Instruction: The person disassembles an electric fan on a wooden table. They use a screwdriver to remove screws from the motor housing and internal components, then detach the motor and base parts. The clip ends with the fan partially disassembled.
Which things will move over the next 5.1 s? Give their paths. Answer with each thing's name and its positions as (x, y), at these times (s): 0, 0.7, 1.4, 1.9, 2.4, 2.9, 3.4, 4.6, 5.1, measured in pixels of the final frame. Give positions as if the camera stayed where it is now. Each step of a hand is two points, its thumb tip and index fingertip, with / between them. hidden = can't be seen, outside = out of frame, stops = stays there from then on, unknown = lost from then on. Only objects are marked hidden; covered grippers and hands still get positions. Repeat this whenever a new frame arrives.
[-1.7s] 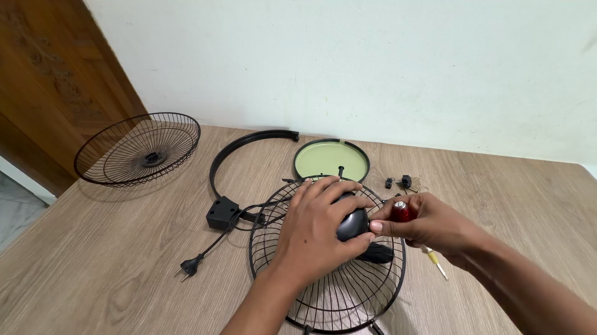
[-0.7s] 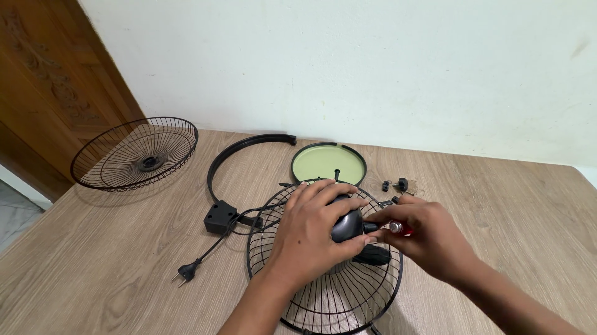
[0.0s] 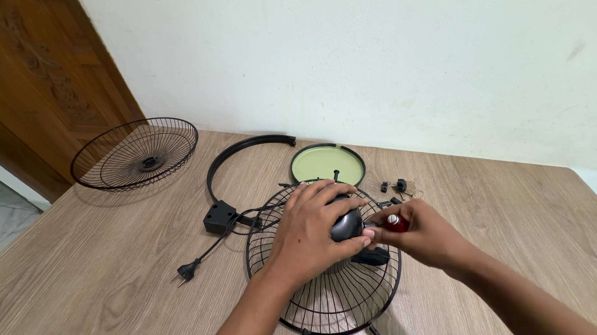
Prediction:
red and yellow screwdriver: (397, 224) (415, 247) (403, 215) (416, 260) (392, 221) (407, 238) (409, 252) (431, 234) (433, 235)
small black knob: (369, 228) (370, 228) (367, 223) (366, 220) (364, 213) (362, 215) (363, 211) (418, 240) (413, 238)
left hand: (370, 243)/(361, 207) (365, 244)/(359, 208) (364, 240)/(358, 203) (353, 247)/(357, 212) (353, 237)/(356, 202) (350, 237)/(354, 201) (348, 233)/(352, 199) (350, 246)/(351, 206) (351, 250)/(355, 206)
right hand: (365, 234)/(372, 233) (368, 220)/(378, 239) (368, 213)/(365, 218) (369, 208)/(373, 232) (365, 223)/(364, 205) (359, 210)/(373, 236) (376, 190)/(373, 226) (409, 248)/(424, 245) (397, 196)/(406, 218)

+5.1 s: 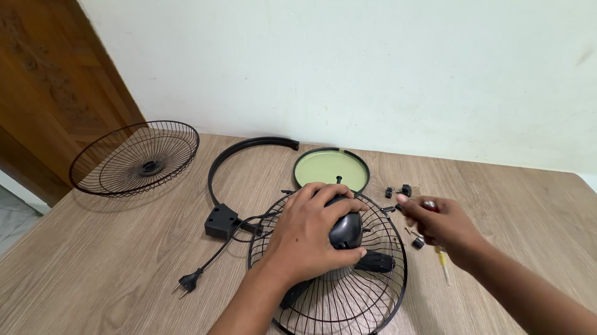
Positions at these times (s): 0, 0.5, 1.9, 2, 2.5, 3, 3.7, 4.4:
red and yellow screwdriver: (438, 242) (414, 244) (418, 248) (415, 255) (420, 256) (419, 252) (422, 262) (424, 253)
right hand: (402, 201)/(410, 223) (360, 223)/(366, 232) (363, 231)/(376, 233) (361, 241)/(370, 240) (363, 229)/(373, 243) (363, 227)/(374, 234) (367, 222)/(376, 239) (368, 242)/(369, 236)

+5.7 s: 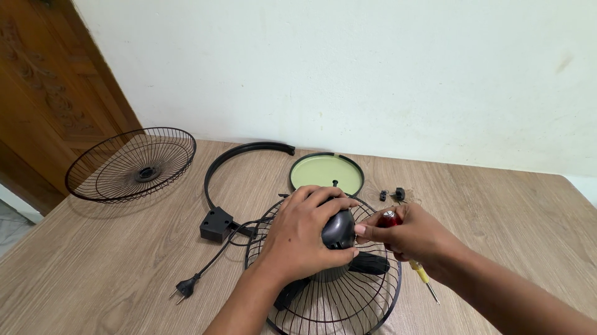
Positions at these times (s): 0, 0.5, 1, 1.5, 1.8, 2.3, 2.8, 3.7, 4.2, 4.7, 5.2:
red and yellow screwdriver: (410, 255) (409, 263) (416, 255) (411, 263) (406, 261) (410, 260) (399, 255) (382, 232) (409, 263) (410, 264) (411, 257)
right hand: (354, 229)/(368, 243) (360, 226)/(370, 248) (359, 233)/(369, 243) (362, 221)/(369, 245) (356, 226)/(363, 238) (367, 243)/(369, 233) (354, 226)/(362, 243) (360, 241)/(360, 225) (359, 226)/(367, 238) (361, 227)/(372, 237) (354, 233)/(366, 245)

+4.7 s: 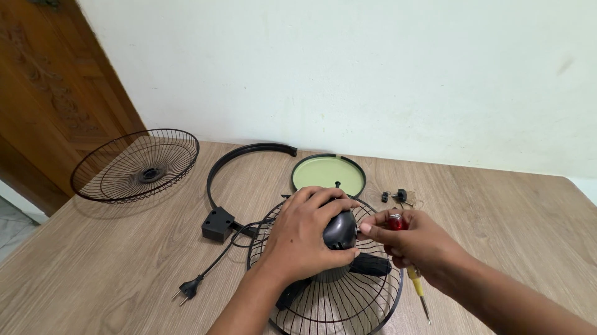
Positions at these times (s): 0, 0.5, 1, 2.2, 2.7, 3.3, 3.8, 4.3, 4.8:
red and yellow screwdriver: (409, 265) (410, 258) (412, 263) (405, 267) (399, 245) (428, 246) (407, 190) (388, 193) (423, 225)
small metal nut: (359, 231) (360, 230) (360, 230) (358, 230) (360, 231) (397, 208) (399, 213) (400, 218) (401, 222)
right hand: (361, 228)/(372, 238) (354, 234)/(366, 246) (373, 220)/(372, 225) (356, 236)/(362, 244) (360, 233)/(361, 236) (408, 208)/(400, 211) (395, 190)/(396, 185) (375, 197)/(374, 192) (414, 224)/(411, 217)

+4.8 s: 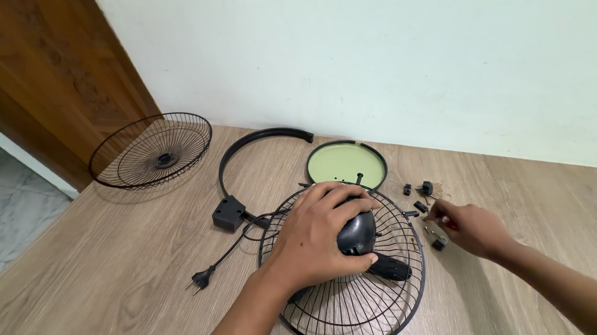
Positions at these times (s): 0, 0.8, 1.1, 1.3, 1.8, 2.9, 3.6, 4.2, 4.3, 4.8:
red and yellow screwdriver: (450, 224) (478, 230) (472, 206) (443, 221) (391, 236) (390, 189) (357, 164) (352, 154) (350, 152) (336, 117)
black dome-shaped motor cover: (349, 233) (349, 233) (349, 233) (349, 233) (344, 235) (336, 161) (321, 158) (319, 143) stops
small metal nut: (424, 220) (452, 238) stops
left hand: (368, 264)/(371, 208) (367, 264)/(368, 208) (377, 285)/(368, 190) (377, 291)/(352, 184) (328, 292)/(289, 188) (282, 147)/(292, 145) (284, 160)/(290, 167) (286, 160)/(297, 163) (284, 162)/(296, 162) (280, 160)/(299, 164)
right hand: (439, 223)/(436, 215) (459, 241)/(460, 239) (449, 204)/(456, 217) (399, 194)/(397, 199) (359, 280)/(348, 197) (354, 133)/(359, 169) (334, 110)/(337, 149) (317, 114)/(333, 135) (314, 111)/(330, 134) (301, 123)/(324, 112)

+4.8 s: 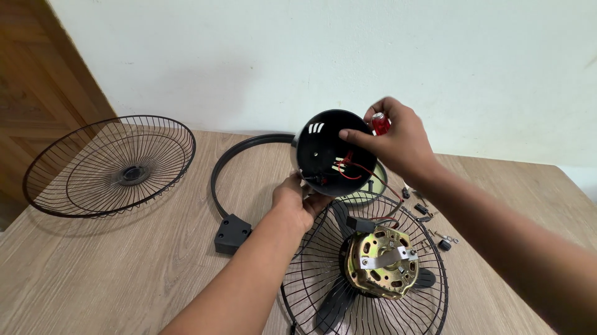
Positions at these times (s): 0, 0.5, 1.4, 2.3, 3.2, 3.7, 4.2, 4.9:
red and yellow screwdriver: (384, 130) (322, 169) hidden (444, 180) (492, 273) (497, 276) (480, 220) (371, 174)
black dome-shaped motor cover: (337, 153) (338, 162) (346, 164) (321, 159) (325, 159) (327, 161) (327, 160) (324, 167)
brass-colored bolt: hidden hidden hidden (398, 150) (453, 253) (456, 259) (462, 262) (462, 262)
left hand: (295, 172)/(312, 175) (295, 172)/(310, 176) (313, 141)/(307, 161) (276, 145)/(290, 167) (281, 147)/(289, 169) (284, 148)/(292, 170) (284, 147)/(297, 165) (303, 139)/(292, 169)
right hand: (344, 135)/(367, 124) (331, 179)/(328, 172) (328, 178)/(323, 171) (408, 155)/(399, 153) (456, 256)/(458, 251) (460, 264)/(460, 253) (451, 181)/(450, 189) (351, 190)/(350, 176)

